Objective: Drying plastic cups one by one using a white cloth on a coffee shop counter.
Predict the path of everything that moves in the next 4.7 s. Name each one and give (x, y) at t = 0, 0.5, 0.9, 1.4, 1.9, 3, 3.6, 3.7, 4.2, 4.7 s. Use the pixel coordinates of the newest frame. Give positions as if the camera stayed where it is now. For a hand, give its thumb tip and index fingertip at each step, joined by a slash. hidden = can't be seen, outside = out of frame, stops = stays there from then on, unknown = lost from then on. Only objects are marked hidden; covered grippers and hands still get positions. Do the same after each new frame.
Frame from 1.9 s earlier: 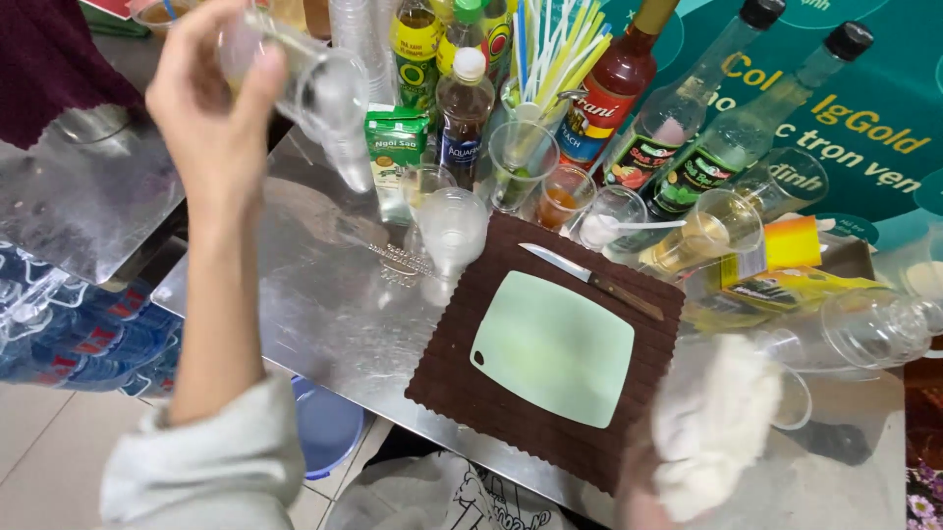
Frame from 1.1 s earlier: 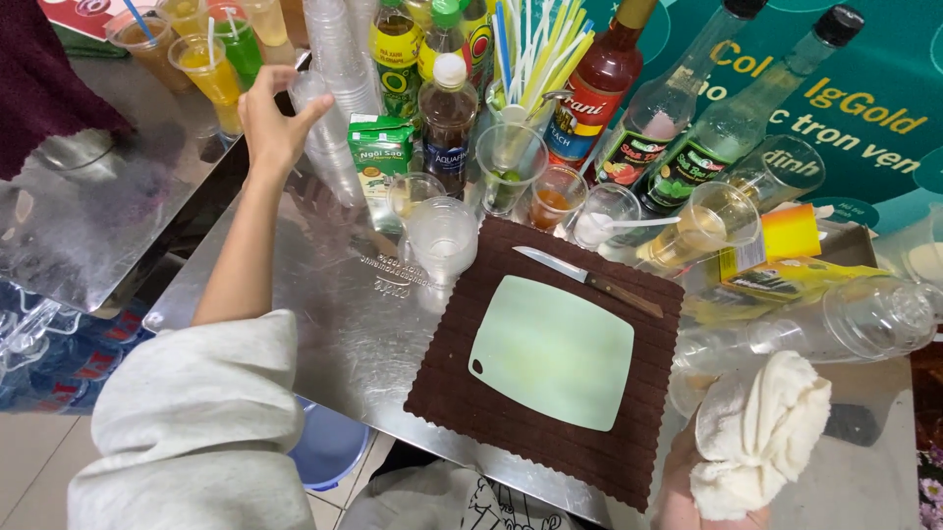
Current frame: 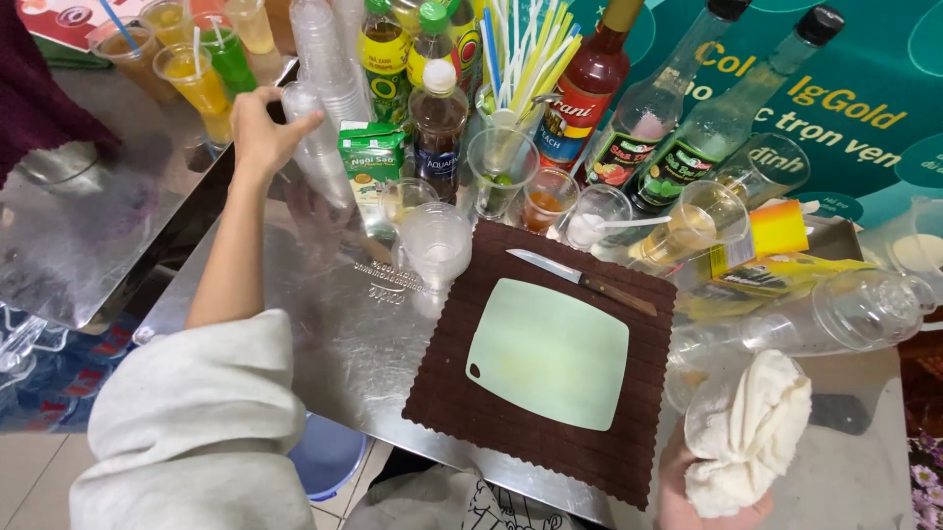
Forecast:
white cloth: (744, 431) (669, 403) (595, 284) (665, 299) (525, 347) (674, 341) (627, 344) (621, 354) (688, 412) (685, 416)
clear plastic cup: (306, 115) (283, 88) (528, 258) (596, 297) (587, 261) (624, 257) (631, 259) (624, 267) (275, 100) (316, 122)
left hand: (321, 113)/(281, 90) (312, 81)/(251, 55) (574, 227)/(562, 221) (599, 272)/(618, 211) (593, 265)/(574, 190) (602, 317)/(568, 239) (589, 295)/(562, 233) (568, 293)/(540, 231) (284, 88)/(234, 38) (317, 115)/(298, 80)
right hand: (758, 462)/(747, 403) (678, 449)/(691, 397) (550, 332)/(579, 290) (636, 340)/(660, 311) (557, 394)/(524, 384) (659, 380)/(713, 347) (647, 371)/(665, 317) (641, 380)/(656, 326) (718, 445)/(731, 370) (716, 439)/(719, 379)

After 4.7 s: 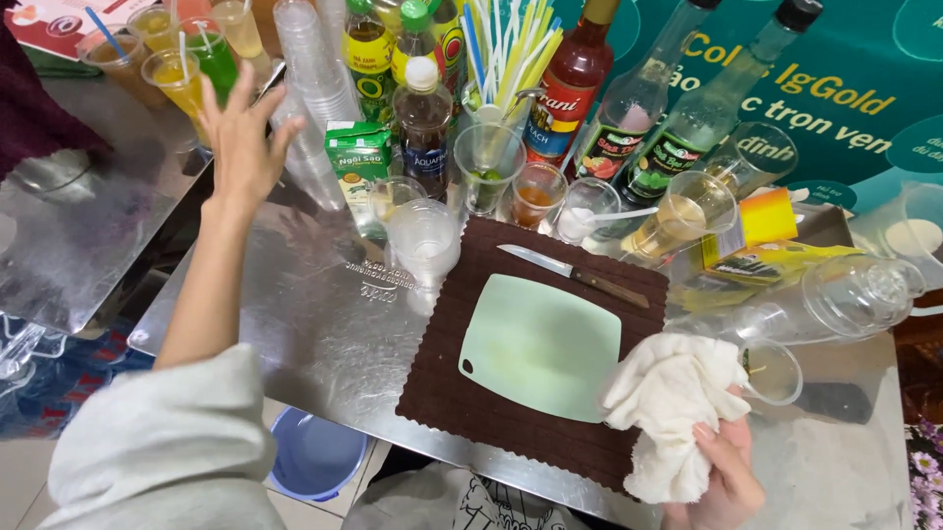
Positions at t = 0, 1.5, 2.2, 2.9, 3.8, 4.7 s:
white cloth: (675, 405) (696, 422) (710, 430) (674, 380) (615, 376) (561, 354)
clear plastic cup: (423, 236) (418, 224) (332, 167) (346, 166) (571, 337) (543, 335)
left hand: (302, 117)/(282, 83) (426, 249)/(386, 175) (349, 167)/(370, 138) (378, 173)/(318, 118) (580, 394)/(560, 281) (589, 352)/(575, 330)
right hand: (705, 427)/(708, 368) (729, 444)/(727, 385) (742, 454)/(739, 397) (709, 407)/(688, 351) (614, 376)/(601, 367) (598, 382)/(592, 361)

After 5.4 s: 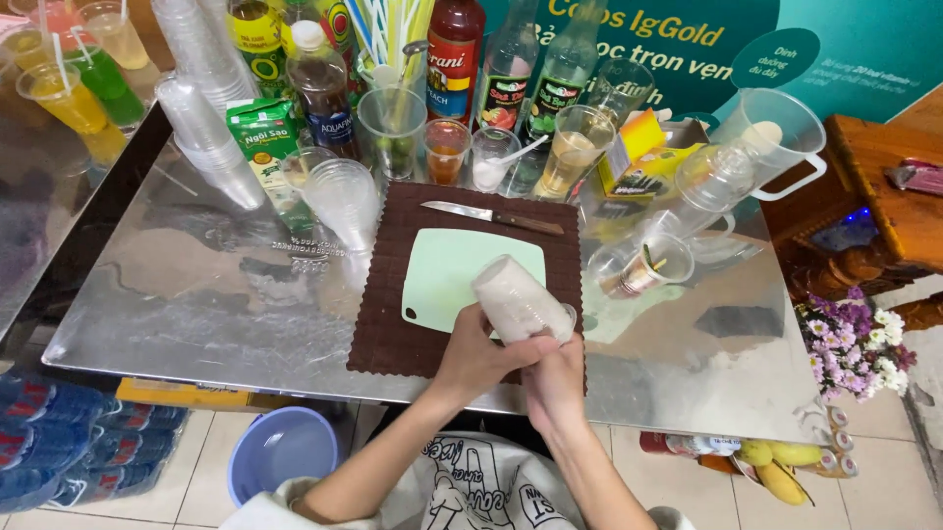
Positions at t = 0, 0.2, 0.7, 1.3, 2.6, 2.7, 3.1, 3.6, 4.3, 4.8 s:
white cloth: (520, 305) (528, 302) (503, 273) (514, 290) (608, 270) (553, 255) (544, 245) (559, 255) (554, 247) (532, 259)
clear plastic cup: (520, 302) (530, 300) (508, 265) (517, 269) (485, 239) (505, 253) (521, 254) (538, 228) (528, 225) (508, 232)
left hand: (550, 352)/(536, 316) (556, 359)/(551, 311) (538, 258)/(536, 240) (525, 275)/(556, 240) (431, 188)/(504, 208) (468, 196)/(522, 222) (469, 213)/(513, 224) (518, 241)/(545, 231) (469, 243)/(516, 235) (503, 253)/(491, 221)
right hand: (531, 315)/(532, 329) (539, 312)/(529, 327) (531, 288)/(534, 286) (515, 299)/(514, 303) (595, 270)/(598, 233) (549, 277)/(561, 224) (548, 270)/(547, 237) (572, 304)/(551, 267) (552, 278)/(573, 225) (545, 294)/(562, 236)

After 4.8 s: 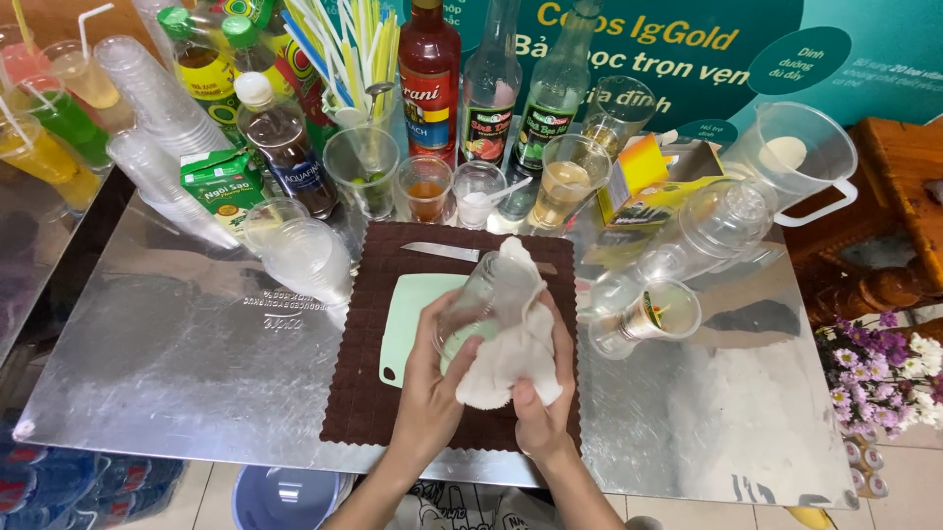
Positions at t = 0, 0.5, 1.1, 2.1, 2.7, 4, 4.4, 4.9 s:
white cloth: (511, 336) (523, 337) (526, 341) (529, 335) (527, 334) (532, 335) (521, 339) (516, 333)
clear plastic cup: (483, 306) (500, 301) (500, 305) (509, 302) (505, 299) (513, 301) (509, 306) (496, 297)
left hand: (475, 336)/(465, 291) (447, 320)/(458, 273) (447, 328)/(470, 293) (442, 323)/(469, 281) (460, 322)/(443, 271) (496, 355)/(457, 282) (466, 331)/(473, 292) (475, 355)/(463, 306)
right hand: (522, 385)/(548, 303) (525, 369)/(567, 299) (528, 384)/(564, 305) (527, 374)/(554, 314) (537, 368)/(527, 310) (515, 369)/(548, 320) (530, 371)/(501, 325) (534, 359)/(514, 307)

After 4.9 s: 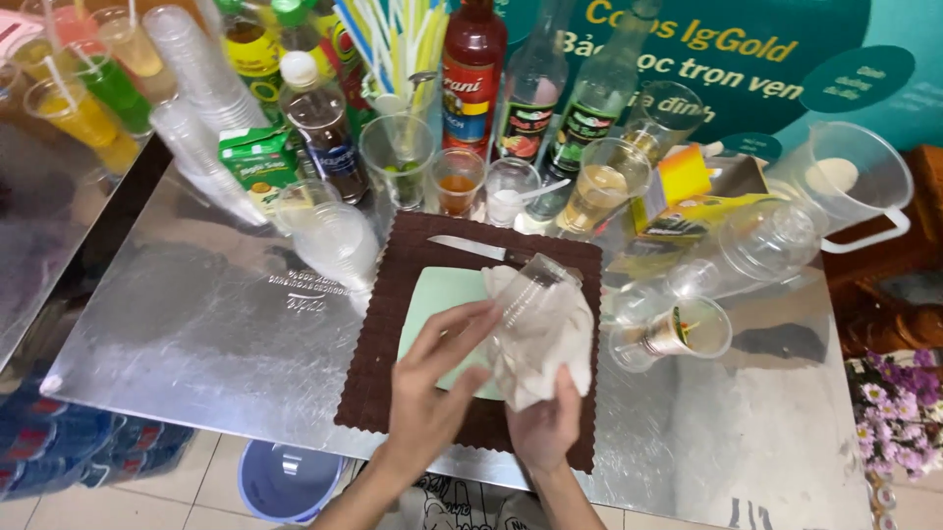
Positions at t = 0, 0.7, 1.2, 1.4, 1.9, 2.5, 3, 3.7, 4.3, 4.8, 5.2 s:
white cloth: (541, 339) (521, 331) (559, 331) (570, 331) (557, 325) (574, 339) (571, 339) (578, 342) (560, 331) (519, 286) (565, 284)
clear plastic cup: (528, 302) (440, 335) (66, 93) (123, 95) (176, 130) stops
clear plastic cup: (334, 240) (334, 240) (334, 240) (334, 240) (334, 240) (333, 241) (277, 214) (271, 191) (237, 185) (460, 296) (506, 290)
left hand: (501, 359)/(494, 308) (454, 385)/(429, 313) (158, 137)/(55, 100) (191, 133)/(104, 99) (234, 157)/(145, 125) (334, 272)/(333, 266) (291, 252)/(233, 196) (246, 194)/(294, 152) (258, 187)/(199, 144) (474, 340)/(435, 257) (504, 326)/(496, 286)
right hand: (558, 368)/(541, 313) (547, 362)/(542, 307) (592, 356)/(588, 277) (606, 356)/(612, 288) (591, 341)/(593, 281) (613, 359)/(611, 303) (611, 358)/(607, 299) (616, 361)/(615, 302) (595, 355)/(590, 289) (585, 312)/(541, 241) (619, 301)/(599, 259)

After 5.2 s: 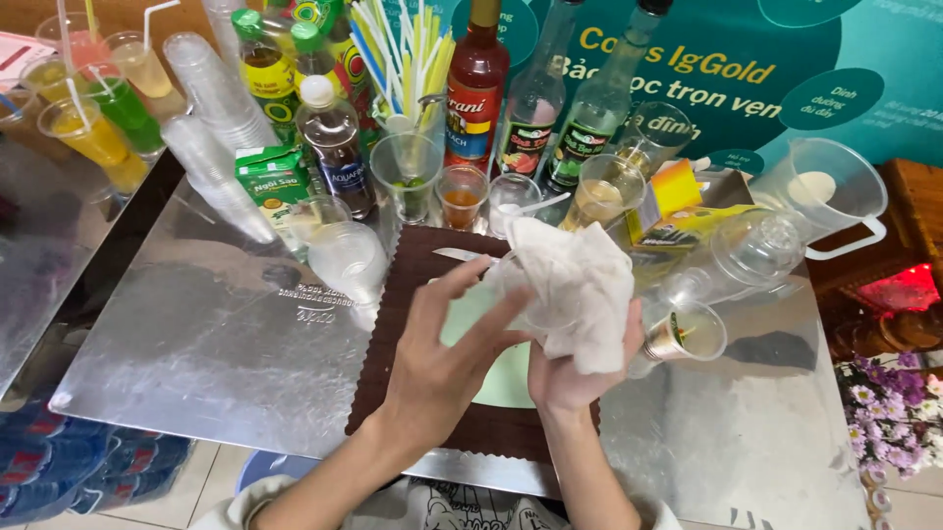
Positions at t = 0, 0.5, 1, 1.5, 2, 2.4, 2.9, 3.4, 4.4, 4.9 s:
white cloth: (572, 289) (574, 294) (561, 309) (545, 371) (583, 379) (551, 374) (592, 373) (668, 351) (555, 344) (527, 305)
clear plastic cup: (516, 294) (535, 317) (502, 313) (516, 352) (534, 331) (541, 355) (551, 331) (521, 307) (501, 296) (494, 281)
left hand: (517, 327)/(512, 287) (540, 361)/(526, 340) (548, 358)/(497, 254) (508, 395)/(546, 285) (550, 376)/(536, 283) (537, 369)/(555, 263) (555, 361)/(537, 295) (560, 359)/(543, 269) (562, 354)/(548, 281) (527, 305)/(524, 305)
right hand: (624, 303)/(604, 264) (596, 310)/(591, 283) (584, 335)/(573, 285) (606, 344)/(570, 298) (579, 396)/(593, 335) (606, 356)/(588, 307) (595, 366)/(591, 314) (591, 372)/(617, 322) (559, 387)/(572, 334) (520, 350)/(552, 311)

